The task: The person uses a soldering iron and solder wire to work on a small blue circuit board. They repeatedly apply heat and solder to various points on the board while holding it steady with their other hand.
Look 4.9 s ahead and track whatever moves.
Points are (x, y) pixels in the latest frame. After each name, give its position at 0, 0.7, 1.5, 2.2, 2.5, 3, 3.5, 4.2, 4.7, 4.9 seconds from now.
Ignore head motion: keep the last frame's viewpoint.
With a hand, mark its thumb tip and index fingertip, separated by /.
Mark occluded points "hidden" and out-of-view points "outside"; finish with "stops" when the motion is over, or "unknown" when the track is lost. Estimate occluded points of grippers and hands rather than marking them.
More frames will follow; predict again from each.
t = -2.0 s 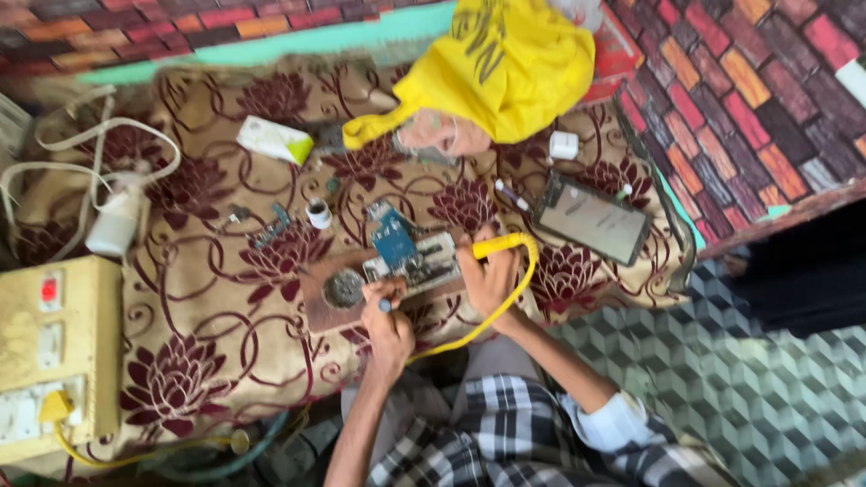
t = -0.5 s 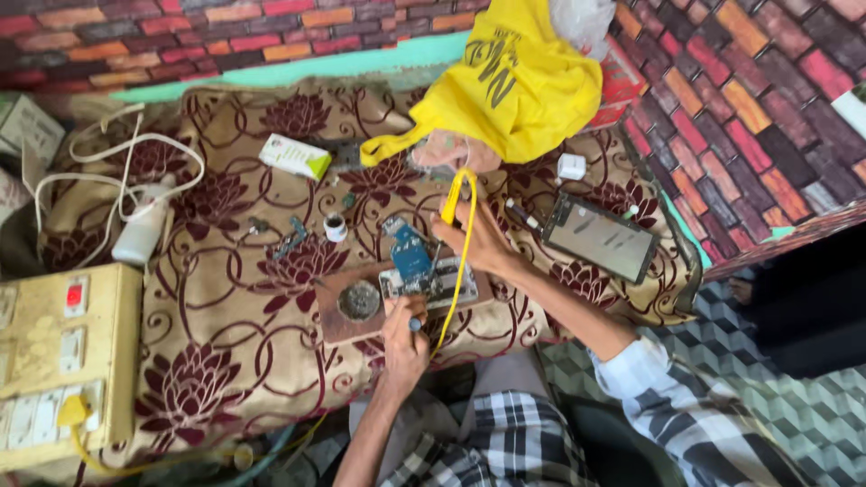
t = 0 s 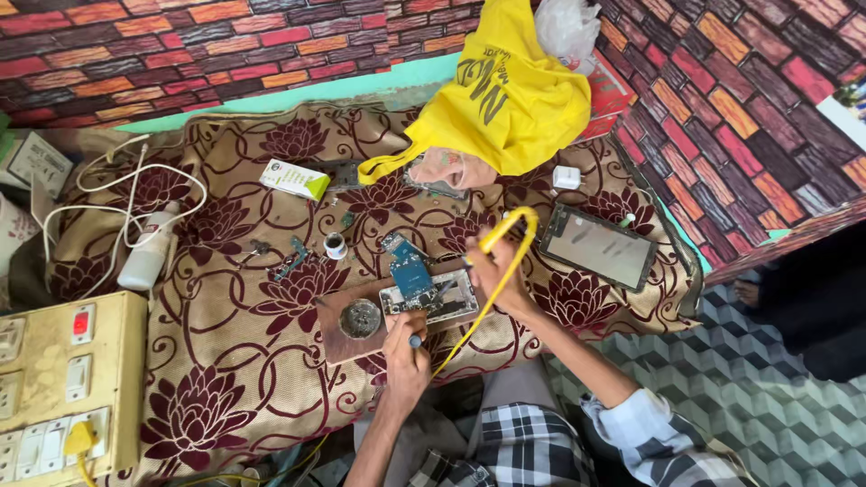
yellow soldering iron: (492, 238) (526, 297) (522, 300) (510, 300) (505, 307) (513, 285) (483, 243) (453, 229) stops
right hand: (468, 242)/(474, 257) (519, 285)/(520, 297) (514, 288)/(516, 299) (501, 295)/(504, 302) (493, 299)/(495, 307) (502, 272)/(505, 280) (460, 245)/(473, 256) (430, 242)/(451, 243) (427, 250)/(439, 241) (428, 249)/(446, 247)

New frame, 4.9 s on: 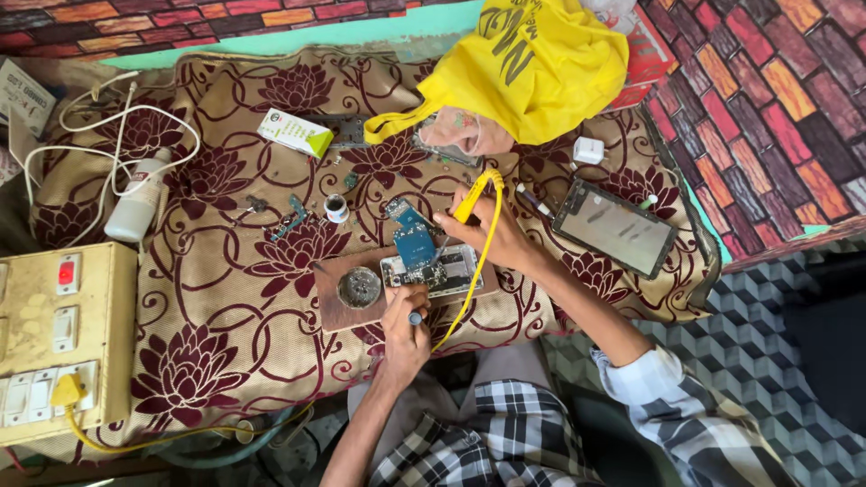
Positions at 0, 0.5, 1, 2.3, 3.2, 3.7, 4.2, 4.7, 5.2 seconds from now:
yellow soldering iron: (468, 203) (471, 201) (484, 195) (490, 194) (527, 283) stops
right hand: (442, 222)/(460, 220) (448, 210)/(468, 219) (458, 206)/(475, 218) (465, 205)/(476, 219) (518, 276)/(523, 285) (530, 268)/(531, 279) stops

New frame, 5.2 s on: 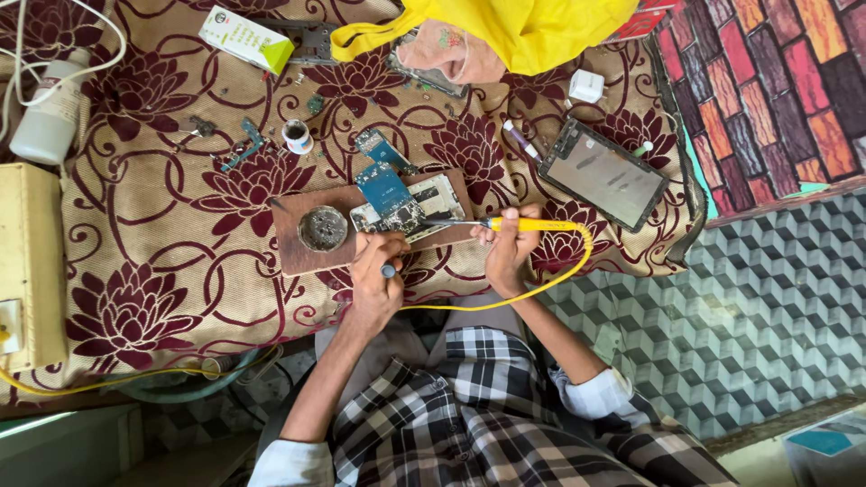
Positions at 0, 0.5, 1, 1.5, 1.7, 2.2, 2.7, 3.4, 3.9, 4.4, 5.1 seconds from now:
yellow soldering iron: (513, 225) (504, 218) (516, 202) (502, 197) (490, 181) (460, 134) (471, 152) (505, 179) (508, 197) (492, 175) (489, 158)
blue-handled screwdriver: (388, 269) (388, 263) (381, 250) (369, 261) (379, 260) (387, 258) (389, 262) (384, 266) (389, 266) (377, 259) (370, 260)
left hand: (388, 258)/(400, 245) (389, 264)/(399, 250) (384, 251)/(394, 221) (378, 249)/(390, 231) (385, 261)/(393, 245) (388, 260)/(395, 246) (392, 260)/(396, 249) (392, 261)/(395, 252) (394, 262)/(399, 253) (383, 258)/(395, 245) (381, 257)/(387, 249)
right hand: (510, 211)/(507, 219) (490, 207)/(497, 219) (511, 189)/(511, 200) (492, 184)/(498, 195) (478, 170)/(484, 188) (430, 139)/(450, 153) (448, 143)/(465, 162) (496, 165)/(492, 181) (500, 184)/(504, 196) (480, 166)/(487, 186) (462, 159)/(485, 174)

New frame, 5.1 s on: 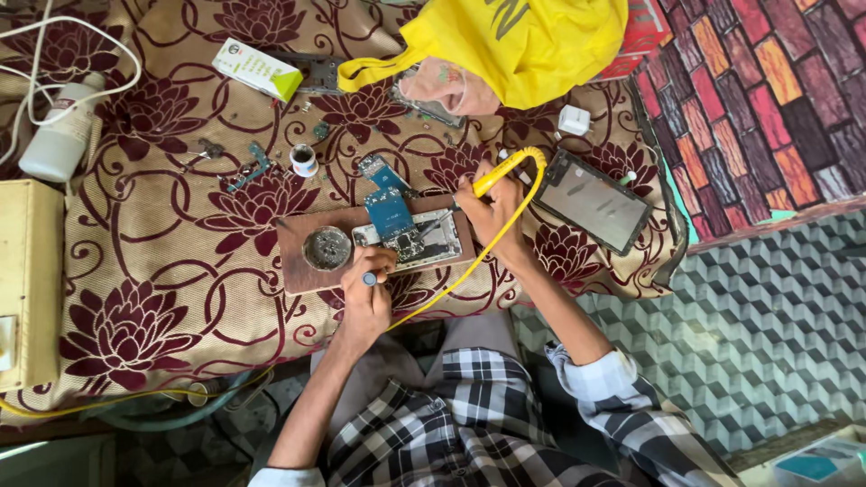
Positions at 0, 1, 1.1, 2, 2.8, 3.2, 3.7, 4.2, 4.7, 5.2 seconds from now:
yellow soldering iron: (486, 181) (488, 197) (488, 203) (509, 246) (508, 245) (506, 242) (497, 217) (470, 192) (441, 159) (453, 175)
right hand: (460, 182)/(482, 196) (475, 186)/(478, 204) (479, 193)/(479, 207) (506, 230)/(506, 241) (500, 234)/(502, 243) (499, 230)/(496, 240) (489, 200)/(494, 214) (453, 182)/(467, 197) (416, 179)/(436, 185) (425, 186)/(449, 192)

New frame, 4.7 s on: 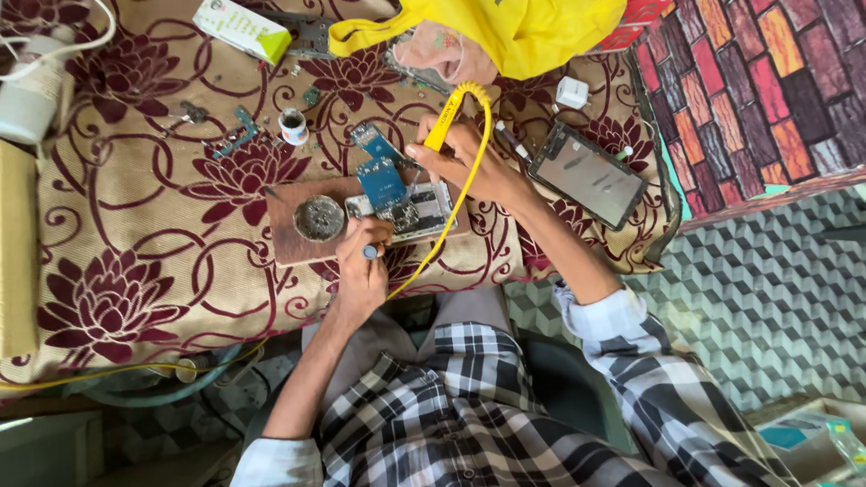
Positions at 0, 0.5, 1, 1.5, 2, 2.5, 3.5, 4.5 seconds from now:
yellow soldering iron: (438, 133) (451, 149) (463, 140) (499, 203) (498, 200) (476, 169) (480, 161) (489, 182)
right hand: (413, 153)/(433, 159) (422, 160)/(446, 167) (439, 142)/(456, 162) (496, 189)/(491, 195) (495, 189)/(491, 197) (464, 161)/(477, 185) (451, 159)/(468, 173) (473, 174)/(483, 198)

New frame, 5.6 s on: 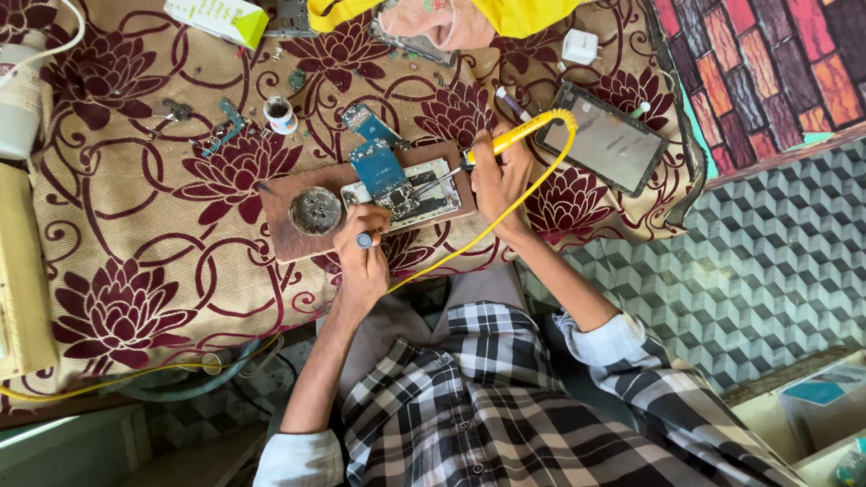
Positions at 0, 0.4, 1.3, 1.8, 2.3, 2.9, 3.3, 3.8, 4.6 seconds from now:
yellow soldering iron: (489, 147) (496, 169) (505, 177) (496, 174) (516, 190) (508, 196) (506, 200) stops
right hand: (480, 135)/(483, 156) (480, 154)/(490, 178) (496, 162)/(498, 180) (484, 165)/(483, 180) (514, 176)/(511, 187) (501, 183)/(501, 197) (499, 186)/(501, 198) (510, 184)/(508, 194) (506, 188)/(506, 196)

